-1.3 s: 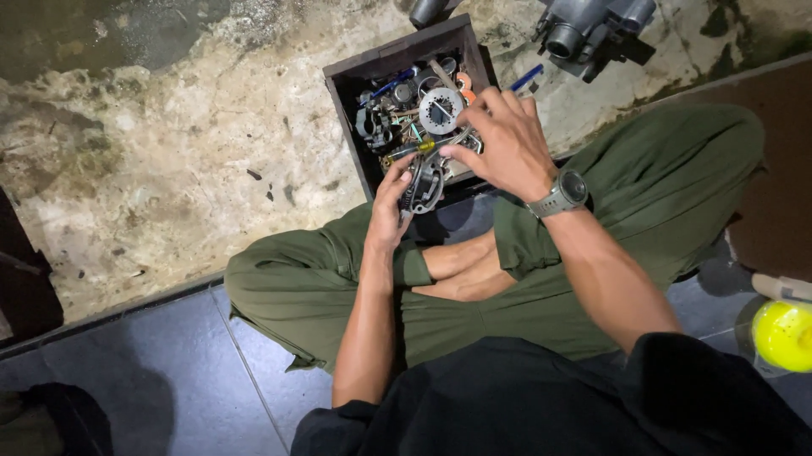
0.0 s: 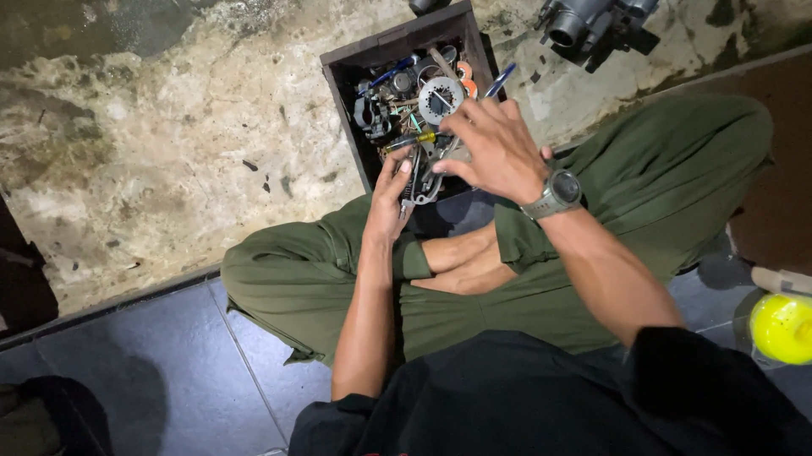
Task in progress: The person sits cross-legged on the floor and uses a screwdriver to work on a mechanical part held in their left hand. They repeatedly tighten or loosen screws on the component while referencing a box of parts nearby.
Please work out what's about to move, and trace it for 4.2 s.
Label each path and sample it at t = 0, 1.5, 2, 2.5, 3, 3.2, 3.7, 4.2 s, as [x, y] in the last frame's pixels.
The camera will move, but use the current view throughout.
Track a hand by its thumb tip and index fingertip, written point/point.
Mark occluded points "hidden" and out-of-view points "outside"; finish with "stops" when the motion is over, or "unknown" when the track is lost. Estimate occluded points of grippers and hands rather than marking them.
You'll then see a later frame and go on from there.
left hand: [409, 165]/[415, 149] [405, 168]/[413, 151] [406, 166]/[412, 147] [399, 169]/[412, 143] [389, 162]/[415, 142] [388, 162]/[417, 142] [380, 161]/[408, 143] [378, 162]/[411, 144]
right hand: [441, 167]/[443, 127] [433, 174]/[435, 126] [442, 153]/[449, 104] [437, 168]/[440, 118] [432, 176]/[435, 121] [443, 161]/[452, 106] [434, 171]/[437, 119] [434, 166]/[439, 120]

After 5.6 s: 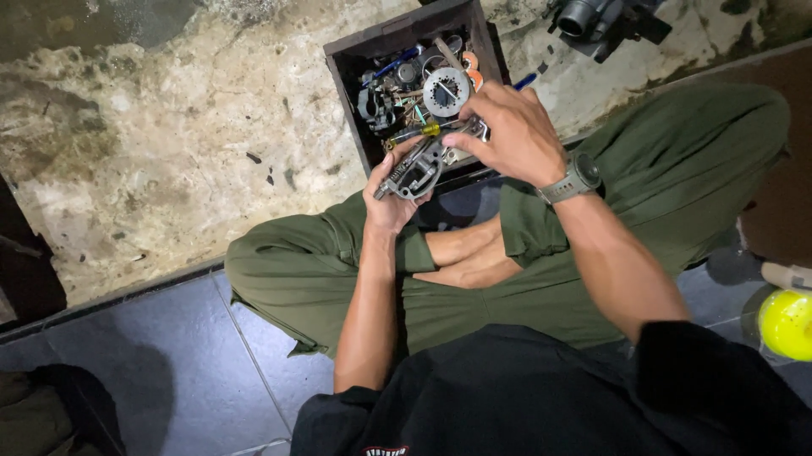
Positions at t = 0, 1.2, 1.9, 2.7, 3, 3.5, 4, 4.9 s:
blue-handled brush: [480, 114] [465, 122] [460, 129] [484, 116] [460, 135] [463, 129] [463, 131] [446, 151]
left hand: [385, 156]/[418, 136] [386, 157]/[420, 134] [392, 158]/[420, 132] [397, 161]/[413, 125] [396, 157]/[403, 121] stops
right hand: [449, 143]/[465, 122] [441, 159]/[452, 130] [433, 178]/[443, 144] [454, 146]/[472, 122] [437, 162]/[448, 142] [442, 144]/[455, 130] [440, 145]/[459, 128] [433, 157]/[449, 146]

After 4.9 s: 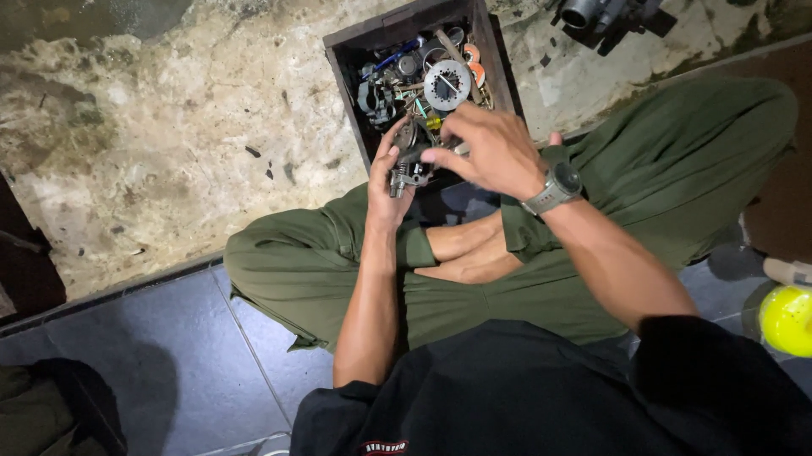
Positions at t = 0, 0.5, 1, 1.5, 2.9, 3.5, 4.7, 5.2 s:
blue-handled brush: [447, 147] [448, 139] [456, 133] [447, 153] [442, 147] [451, 129] [446, 142] [439, 151]
right hand: [433, 154]/[449, 142] [431, 149]/[451, 135] [437, 144]/[459, 130] [428, 162]/[448, 143] [442, 148]/[445, 153] [448, 133]/[456, 129] [442, 144]/[447, 141] [434, 152]/[443, 149]

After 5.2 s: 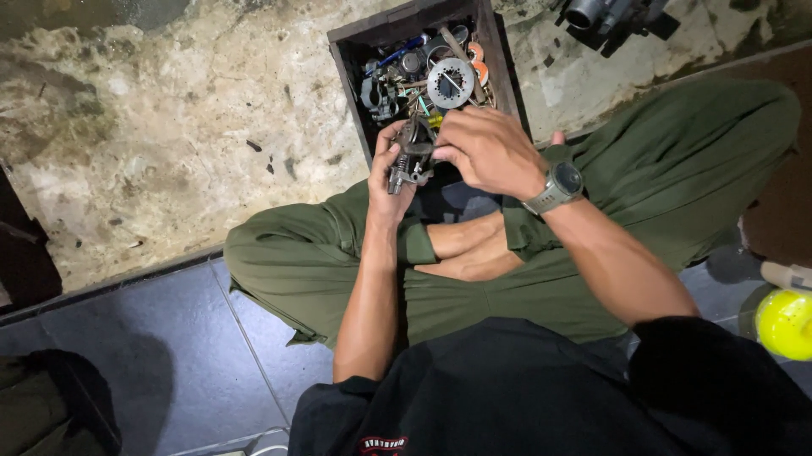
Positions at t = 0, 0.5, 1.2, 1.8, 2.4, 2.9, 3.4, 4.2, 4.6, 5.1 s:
blue-handled brush: [441, 149] [451, 130] [456, 123] [458, 125] [461, 122] [452, 133] [463, 114] [465, 112] [459, 112] [447, 120]
left hand: [390, 147]/[402, 123] [392, 150]/[405, 123] [404, 150]/[400, 113] [425, 153]/[397, 112] stops
right hand: [436, 150]/[446, 148] [447, 136]/[458, 131] [453, 126]/[462, 126] [453, 129]/[453, 127] [463, 126]/[458, 122] [450, 137]/[438, 132] [464, 124]/[445, 116] [466, 124]/[451, 117] [467, 124]/[448, 123] [448, 141]/[432, 136]

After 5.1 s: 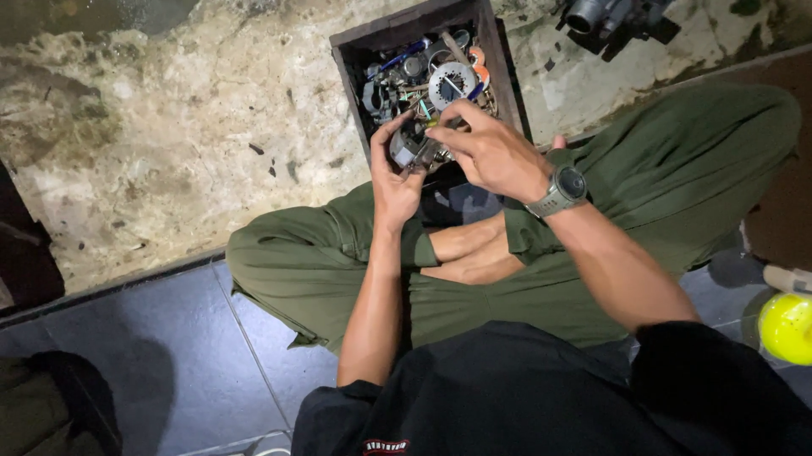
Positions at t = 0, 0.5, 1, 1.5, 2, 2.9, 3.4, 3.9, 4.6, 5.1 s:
blue-handled brush: [448, 123] [456, 119] [462, 122] [455, 125] [465, 113] [464, 110] [479, 96] [474, 102] [476, 103] [470, 105]
left hand: [427, 154]/[399, 120] [431, 154]/[398, 122] [431, 156]/[398, 118] [433, 155]/[405, 113] [431, 157]/[404, 112] [436, 162]/[410, 114] [445, 168]/[407, 112] [441, 162]/[403, 123] [438, 164]/[401, 118] [441, 169]/[398, 117]
right hand: [449, 144]/[433, 139] [461, 130]/[446, 126] [459, 128]/[442, 122] [448, 133]/[437, 125] [465, 129]/[445, 118] [460, 140]/[439, 127] [470, 125]/[449, 112] [461, 128]/[447, 117] [459, 131]/[459, 129] [456, 140]/[456, 138]

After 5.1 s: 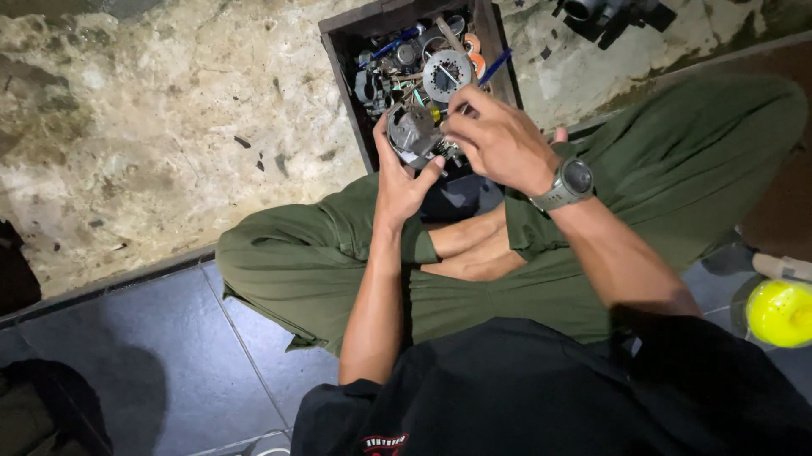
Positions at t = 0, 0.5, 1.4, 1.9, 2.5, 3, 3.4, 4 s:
blue-handled brush: [468, 100] [470, 99] [483, 101] [467, 113] [480, 105] [473, 113] [464, 117] [465, 117]
right hand: [453, 136]/[454, 134] [470, 107]/[470, 87] [479, 117]/[467, 117] [465, 125]/[441, 143] [474, 117]/[462, 125] [475, 117]/[462, 127] [471, 123]/[464, 131] [462, 127]/[448, 142]

